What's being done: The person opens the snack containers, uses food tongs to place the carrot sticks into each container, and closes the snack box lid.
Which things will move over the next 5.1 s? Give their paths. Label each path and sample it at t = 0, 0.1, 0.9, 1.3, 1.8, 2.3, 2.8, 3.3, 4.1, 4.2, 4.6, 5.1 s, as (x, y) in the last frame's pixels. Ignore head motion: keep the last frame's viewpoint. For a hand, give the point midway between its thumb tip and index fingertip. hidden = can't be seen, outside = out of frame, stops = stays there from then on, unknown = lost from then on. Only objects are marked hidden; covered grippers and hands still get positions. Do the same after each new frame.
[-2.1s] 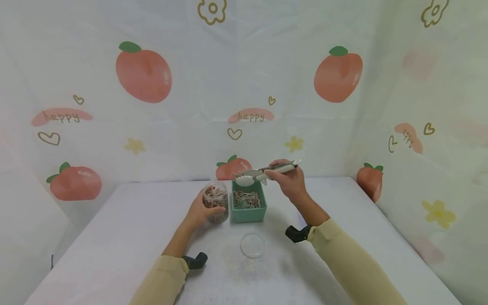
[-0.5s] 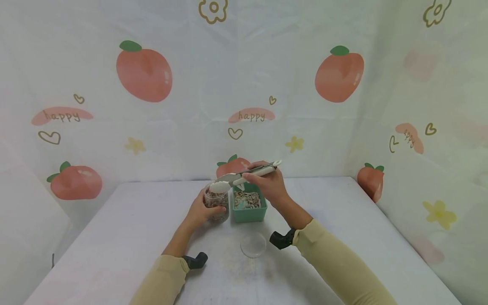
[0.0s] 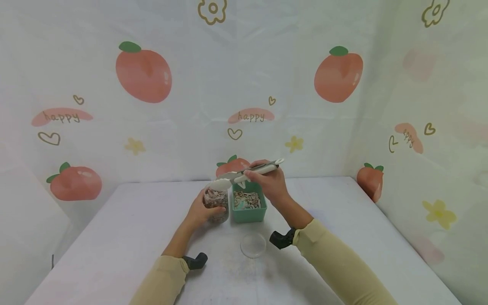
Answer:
metal food tongs with white tips: (244, 175) (243, 174) (249, 172) (264, 172) (268, 180) (269, 180) (272, 179) (268, 181) (264, 183) stops
right hand: (245, 170) (244, 171) (250, 168) (262, 169) (267, 177) (267, 178) (266, 180) (264, 182) stops

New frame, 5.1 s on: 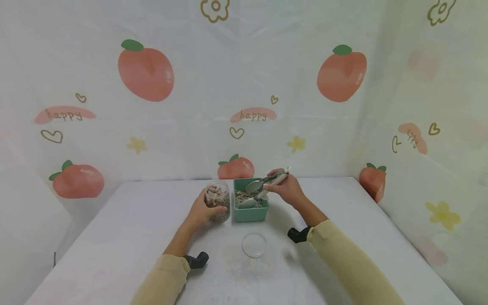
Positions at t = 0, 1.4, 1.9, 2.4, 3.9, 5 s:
metal food tongs with white tips: (266, 184) (264, 187) (263, 187) (264, 187) (252, 166) (245, 178)
right hand: (264, 182) (261, 185) (259, 186) (262, 185) (249, 164) (245, 176)

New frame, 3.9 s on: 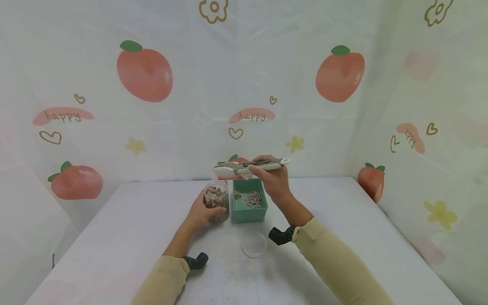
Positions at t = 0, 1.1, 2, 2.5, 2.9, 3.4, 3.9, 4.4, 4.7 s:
metal food tongs with white tips: (251, 166) (244, 178) (242, 179) (244, 176) (245, 176) (262, 174) (274, 183) (275, 186) (276, 186)
right hand: (248, 165) (244, 176) (241, 176) (244, 173) (245, 174) (261, 171) (273, 181) (278, 184) (277, 184)

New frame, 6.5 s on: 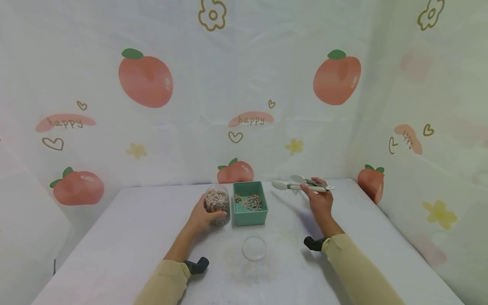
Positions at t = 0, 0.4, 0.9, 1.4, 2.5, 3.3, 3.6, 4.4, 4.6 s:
metal food tongs with white tips: (302, 185) (301, 188) (303, 195) (304, 202) (305, 212) (301, 209) stops
right hand: (305, 183) (304, 187) (307, 199) (310, 212) (312, 221) (307, 210) (299, 211) (272, 220) (267, 222)

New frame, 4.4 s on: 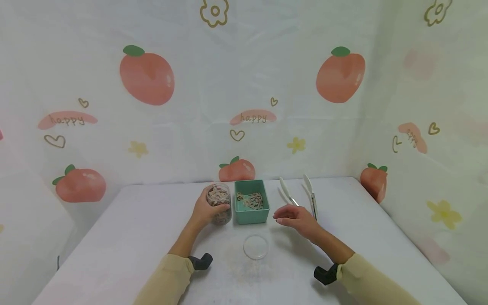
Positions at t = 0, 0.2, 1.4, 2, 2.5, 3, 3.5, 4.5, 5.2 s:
clear round plastic lid: (256, 247) (256, 247) (256, 247) (255, 248) (257, 242) (254, 224) (248, 203) (227, 192) (220, 194)
right hand: (274, 219) (269, 221) (252, 247) (251, 251) (252, 244) (249, 230) (240, 208) (222, 194) (214, 197)

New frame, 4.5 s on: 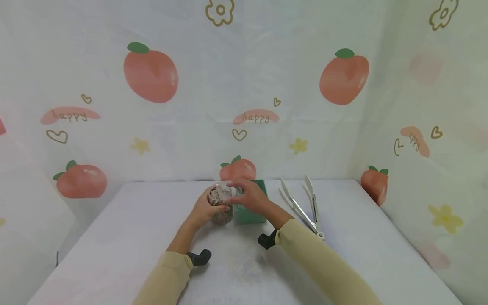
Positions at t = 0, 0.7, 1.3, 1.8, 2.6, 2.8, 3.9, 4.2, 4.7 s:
right hand: (224, 194) (215, 196) (214, 198) (214, 198) (217, 199) (217, 199) (218, 199) (218, 196) (221, 194)

